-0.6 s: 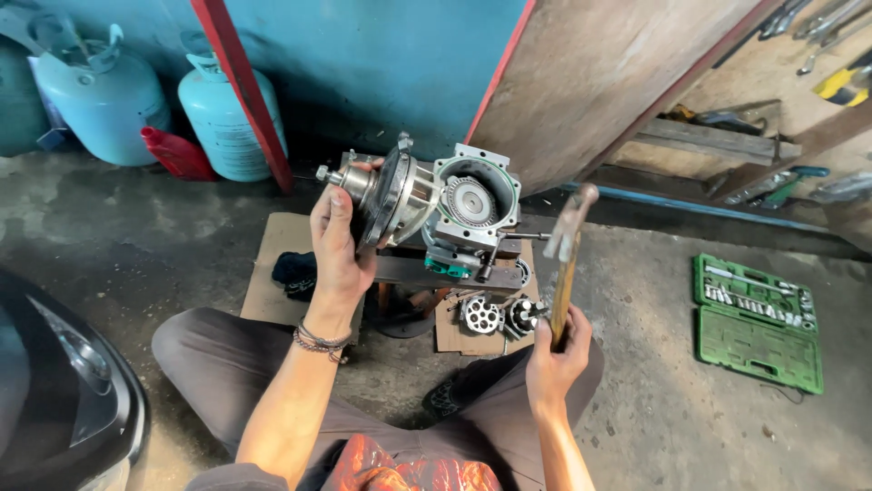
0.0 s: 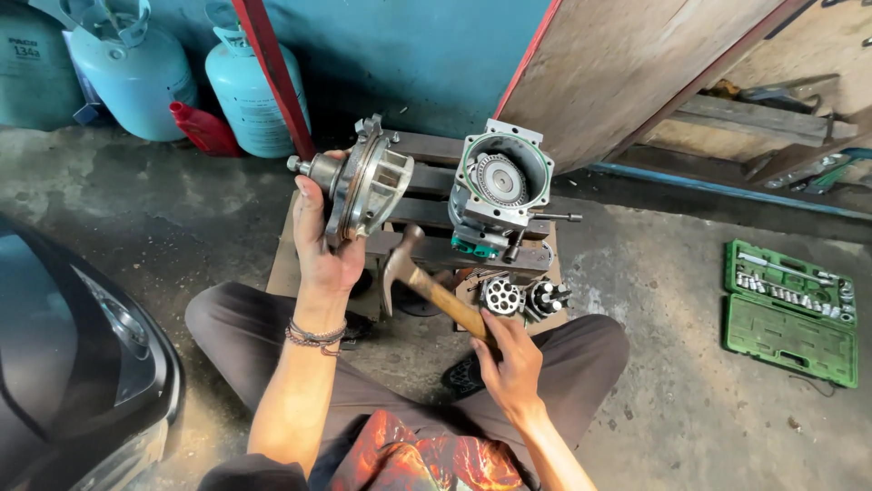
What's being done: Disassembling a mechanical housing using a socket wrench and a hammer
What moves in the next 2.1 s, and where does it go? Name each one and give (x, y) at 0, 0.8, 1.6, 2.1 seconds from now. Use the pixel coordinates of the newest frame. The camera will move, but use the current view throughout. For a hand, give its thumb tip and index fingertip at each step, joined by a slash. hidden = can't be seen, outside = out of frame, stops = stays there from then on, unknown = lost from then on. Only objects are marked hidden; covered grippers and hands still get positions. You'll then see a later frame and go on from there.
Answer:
round metal housing cover with shaft: (362, 184) (353, 200) (356, 209) (366, 216)
wooden-handled claw hammer: (439, 295) (430, 256) (437, 250) (439, 238)
left hand: (301, 184)/(338, 159) (301, 193)/(339, 181) (301, 202)/(341, 193) (318, 211)/(353, 202)
right hand: (475, 342)/(485, 312) (455, 313)/(464, 285) (447, 315)/(457, 275) (424, 306)/(444, 258)

